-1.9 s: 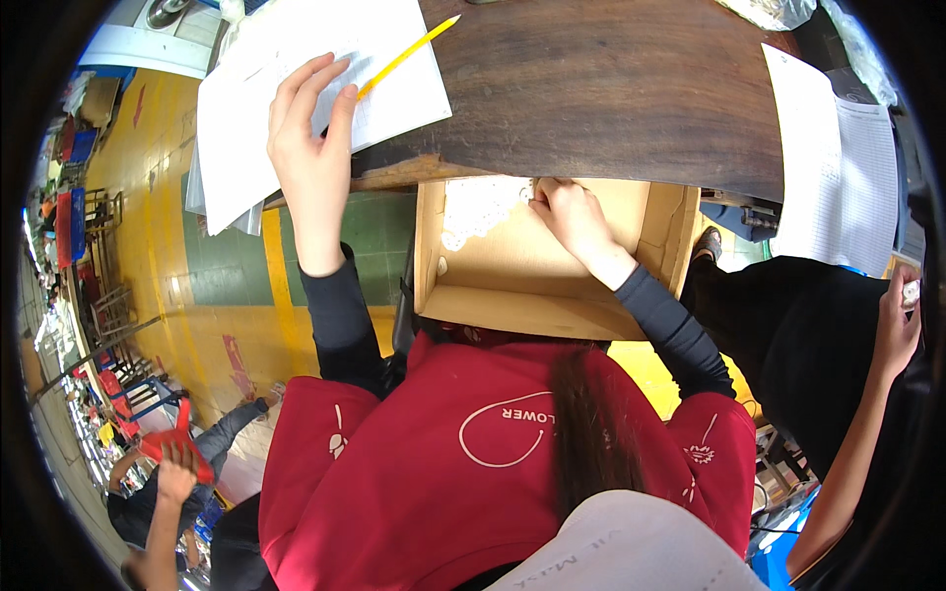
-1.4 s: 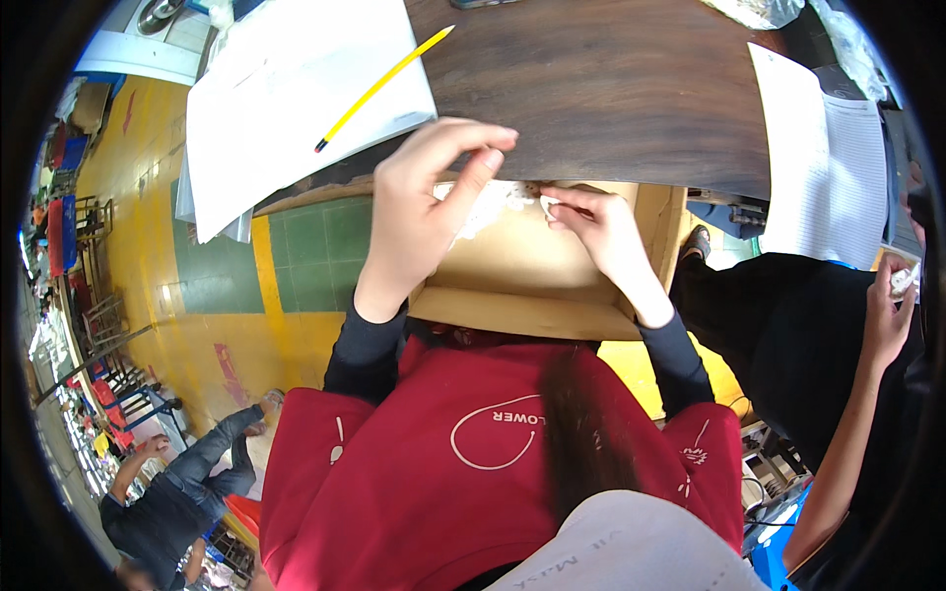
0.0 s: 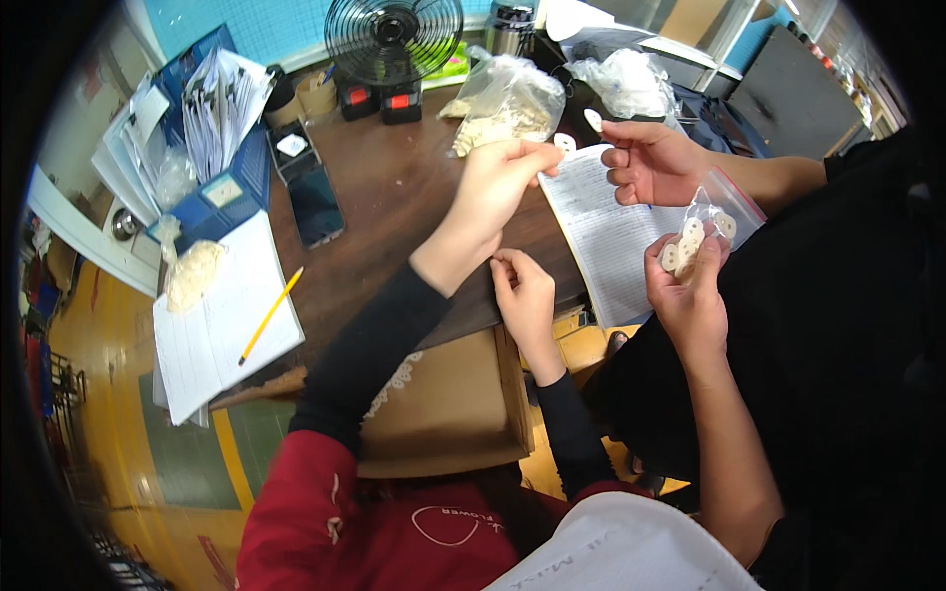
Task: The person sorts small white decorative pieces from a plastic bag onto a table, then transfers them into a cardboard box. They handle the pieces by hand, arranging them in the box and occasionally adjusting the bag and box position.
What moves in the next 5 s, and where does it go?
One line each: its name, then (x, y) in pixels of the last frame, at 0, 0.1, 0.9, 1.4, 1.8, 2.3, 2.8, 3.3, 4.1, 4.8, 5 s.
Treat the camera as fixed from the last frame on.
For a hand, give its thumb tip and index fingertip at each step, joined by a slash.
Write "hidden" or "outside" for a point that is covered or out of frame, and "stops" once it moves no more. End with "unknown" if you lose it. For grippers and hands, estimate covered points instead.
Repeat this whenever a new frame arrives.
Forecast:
white oval button: (565, 145) (533, 240) (409, 433) stops
white oval button: hidden hidden (448, 253) (412, 270) (383, 284) (348, 302) (351, 296) (346, 300) (342, 309) stops
left hand: (556, 160)/(561, 170) (512, 257)/(511, 267) (354, 429)/(356, 422) (320, 349)/(314, 335) (318, 347)/(315, 336) (319, 346)/(316, 337) (382, 331)/(367, 291) (380, 333)/(364, 289) (383, 326)/(346, 285) (372, 322)/(345, 282) (373, 322)/(346, 282)
right hand: (498, 259)/(500, 255) (501, 258)/(501, 254) (489, 334)/(485, 321) (435, 360)/(423, 326) (436, 381)/(420, 371) (366, 309)/(362, 298) (416, 380)/(404, 343) (446, 289)/(461, 243) (451, 307)/(460, 273) unknown

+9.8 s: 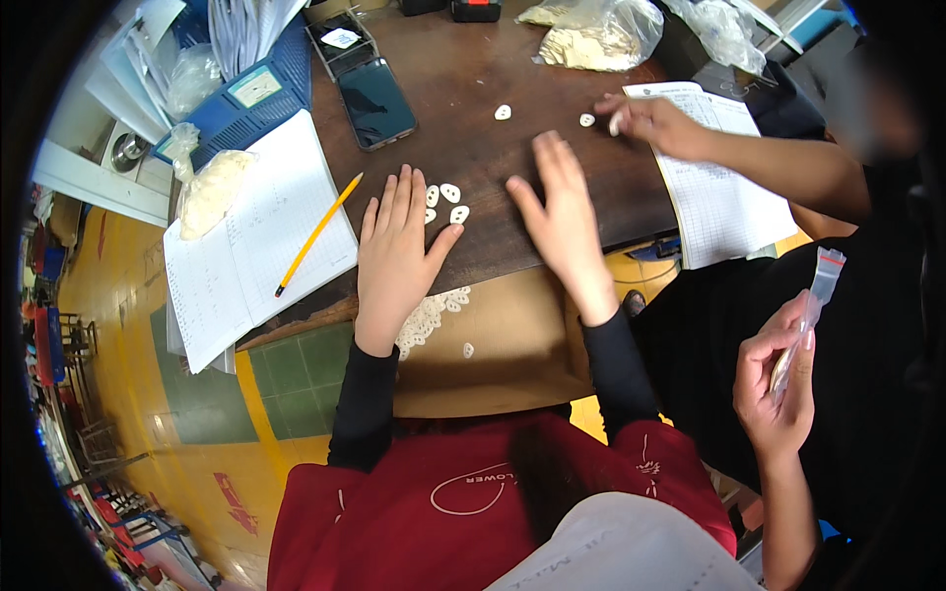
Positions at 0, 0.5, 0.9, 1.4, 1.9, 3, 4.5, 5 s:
white oval button: (503, 112) (452, 156) (443, 180) hidden hidden hidden hidden hidden
white oval button: (587, 120) (474, 129) (463, 160) hidden hidden hidden hidden hidden
right hand: (515, 181)/(546, 138) (451, 176)/(459, 138) (474, 147)/(460, 124) (438, 285)/(408, 271) (494, 205)/(482, 180) (474, 227)/(470, 189) stops

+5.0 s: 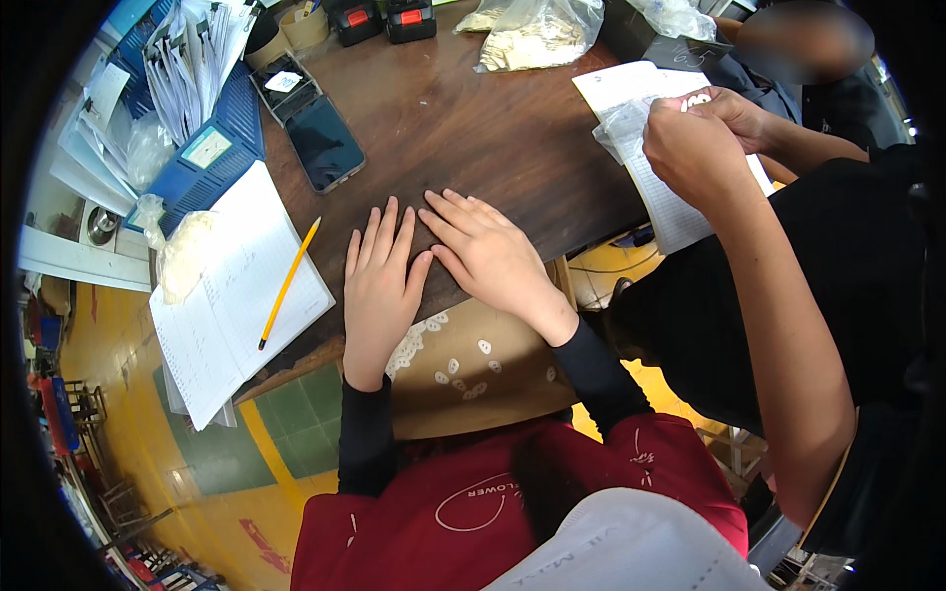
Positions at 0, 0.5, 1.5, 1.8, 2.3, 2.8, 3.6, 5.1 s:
right hand: (438, 248)/(430, 210) (438, 248)/(430, 209) (445, 251)/(439, 225) (445, 248)/(439, 222) (462, 177)/(472, 130) (442, 322)/(413, 285) (512, 270)/(497, 238) (489, 245)/(479, 215)

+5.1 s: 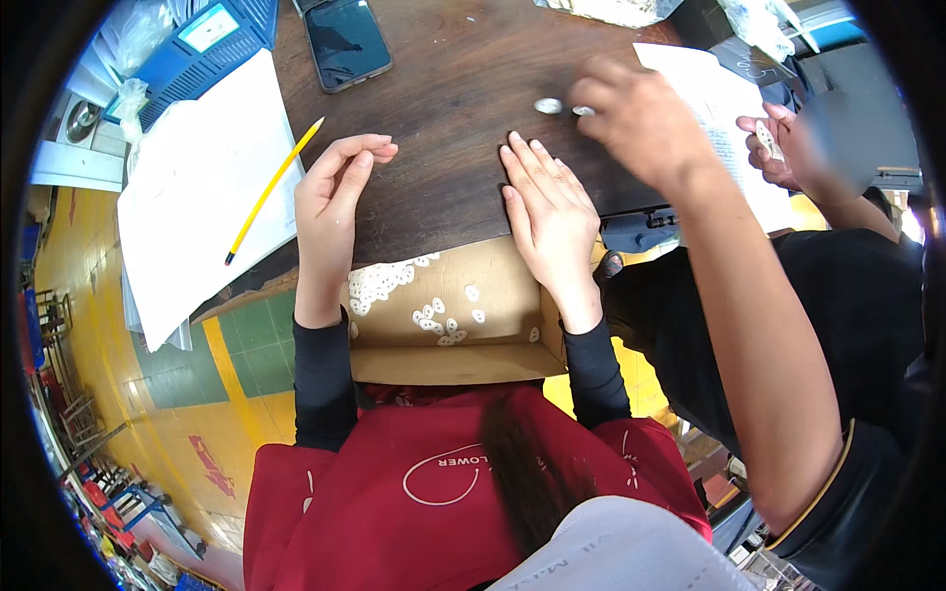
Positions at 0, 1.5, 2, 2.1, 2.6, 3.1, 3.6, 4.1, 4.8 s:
left hand: (365, 153)/(387, 142) (419, 172)/(424, 159) (420, 173)/(427, 158) (416, 168)/(424, 154) (329, 139)/(359, 118) (373, 158)/(389, 148) (365, 160)/(383, 150) (368, 159)/(386, 149) (356, 147)/(377, 133)
right hand: (509, 186)/(507, 151) (490, 201)/(488, 173) (496, 199)/(499, 163) (512, 172)/(542, 124) (430, 316)/(403, 248) (506, 174)/(507, 141) (502, 175)/(508, 145) (505, 173)/(507, 141) (426, 180)/(420, 120)

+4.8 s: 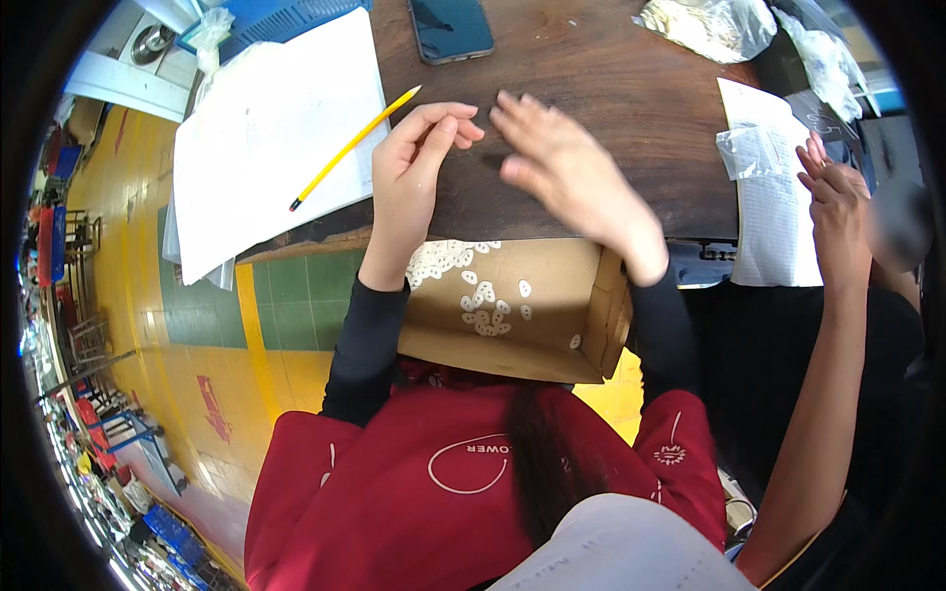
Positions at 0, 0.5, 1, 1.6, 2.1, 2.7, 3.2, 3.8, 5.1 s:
left hand: (451, 122)/(473, 113) (461, 127)/(484, 119) (458, 135)/(480, 128) (462, 131)/(484, 124) (443, 134)/(465, 127) (439, 135)/(461, 128) (440, 134)/(462, 127) (451, 133)/(474, 128) (389, 115)/(419, 97)
right hand: (510, 169)/(511, 110) (560, 211)/(561, 175) (572, 190)/(584, 154) (482, 310)/(463, 253) (541, 198)/(552, 158) (545, 197)/(552, 156) unknown

